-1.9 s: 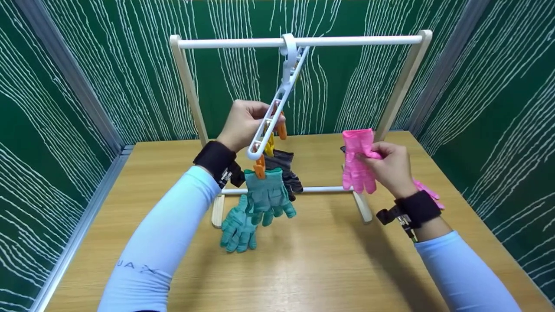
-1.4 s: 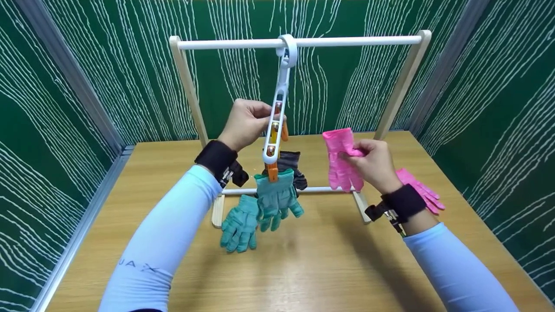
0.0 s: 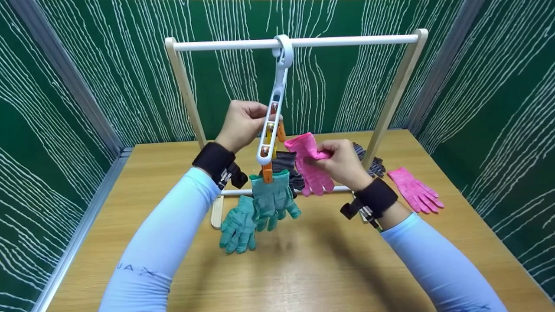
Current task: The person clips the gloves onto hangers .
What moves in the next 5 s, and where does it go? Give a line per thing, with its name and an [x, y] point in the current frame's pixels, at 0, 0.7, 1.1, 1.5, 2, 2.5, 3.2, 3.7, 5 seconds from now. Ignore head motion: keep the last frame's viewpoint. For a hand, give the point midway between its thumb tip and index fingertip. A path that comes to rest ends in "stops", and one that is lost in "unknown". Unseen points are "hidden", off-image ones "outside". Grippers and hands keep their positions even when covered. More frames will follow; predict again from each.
pink glove: [310, 164] [304, 161] [303, 159] [300, 159] stops
right hand: [320, 157] [314, 156] [311, 155] stops

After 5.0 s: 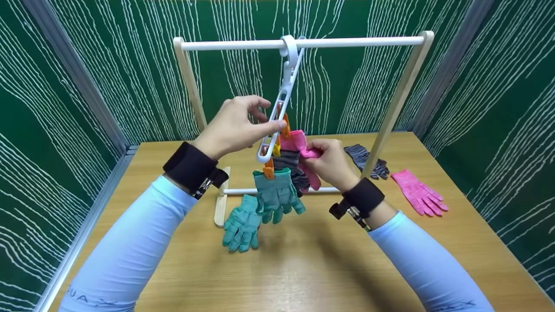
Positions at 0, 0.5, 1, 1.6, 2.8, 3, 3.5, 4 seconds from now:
pink glove: [303, 157] [303, 157] [301, 157] [289, 153] [276, 156] [275, 155] [275, 154] [272, 151]
left hand: [288, 114] [293, 119] [286, 120] [277, 118] [258, 107] stops
right hand: [311, 154] [310, 153] [310, 153] [315, 150] [359, 119] [367, 110] [380, 86] [382, 73]

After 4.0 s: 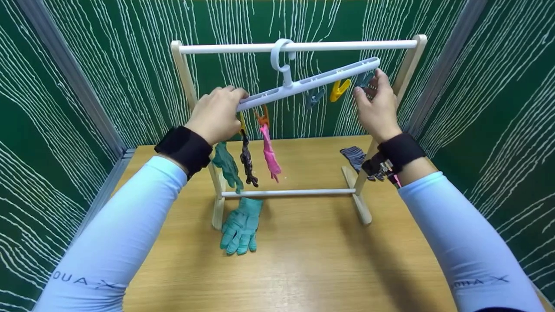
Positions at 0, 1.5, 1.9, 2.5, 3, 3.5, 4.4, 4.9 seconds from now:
pink glove: [270, 153] [263, 155] [257, 156] [257, 151] [259, 149] [257, 147] [255, 138] [252, 135]
left hand: [254, 108] [254, 101] [252, 96] [242, 115] [231, 140] [235, 166] [244, 189] [253, 199]
right hand: [377, 76] [380, 94] [377, 109] [376, 118] [374, 128] [373, 132] [349, 148] [338, 153]

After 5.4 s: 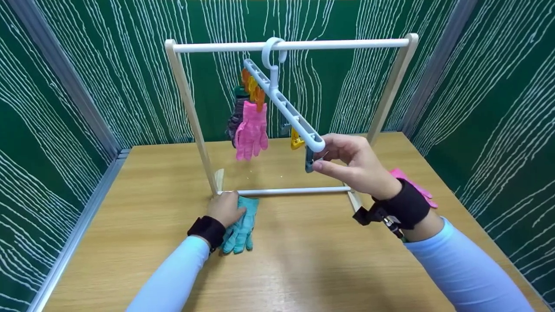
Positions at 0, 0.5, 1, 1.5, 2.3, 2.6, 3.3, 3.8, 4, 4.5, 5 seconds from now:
teal glove: [240, 225] [242, 226] [242, 225] [243, 225] [243, 226] [245, 225] [249, 216] [257, 211] [261, 209] [269, 205] [274, 203]
left hand: [252, 204] [252, 207] [253, 206] [253, 205] [255, 207] [254, 204] [259, 196] [266, 194] [270, 194] [280, 190] [283, 188]
right hand: [322, 156] [315, 159] [313, 158] [312, 156] [312, 154] [311, 155] [311, 155] [310, 156] [310, 156] [308, 157] [305, 157]

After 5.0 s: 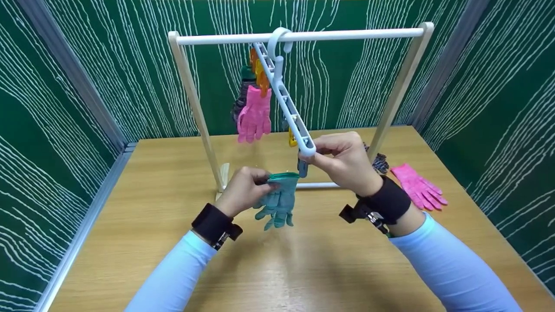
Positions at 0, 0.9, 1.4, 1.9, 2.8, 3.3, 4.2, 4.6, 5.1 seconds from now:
teal glove: [279, 199] [292, 198] [292, 198] [294, 199] [293, 198] [293, 195] [295, 198] stops
left hand: [289, 183] [299, 180] [299, 180] [301, 180] [301, 180] [296, 178] [293, 145] [297, 135] [305, 134]

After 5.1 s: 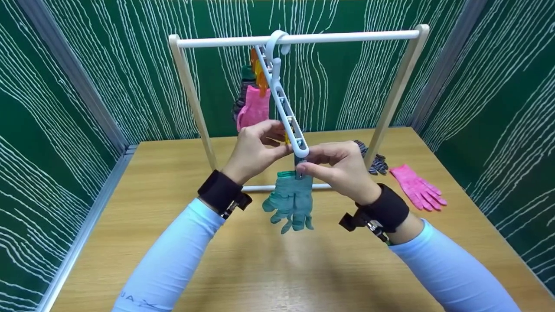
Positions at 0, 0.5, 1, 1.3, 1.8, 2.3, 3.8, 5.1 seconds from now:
teal glove: [291, 200] [291, 201] [289, 200] [290, 200] [298, 196] [293, 195] [286, 193] [284, 192]
right hand: [308, 161] [309, 162] [308, 161] [308, 161] [316, 158] [337, 156] [398, 139] [414, 139]

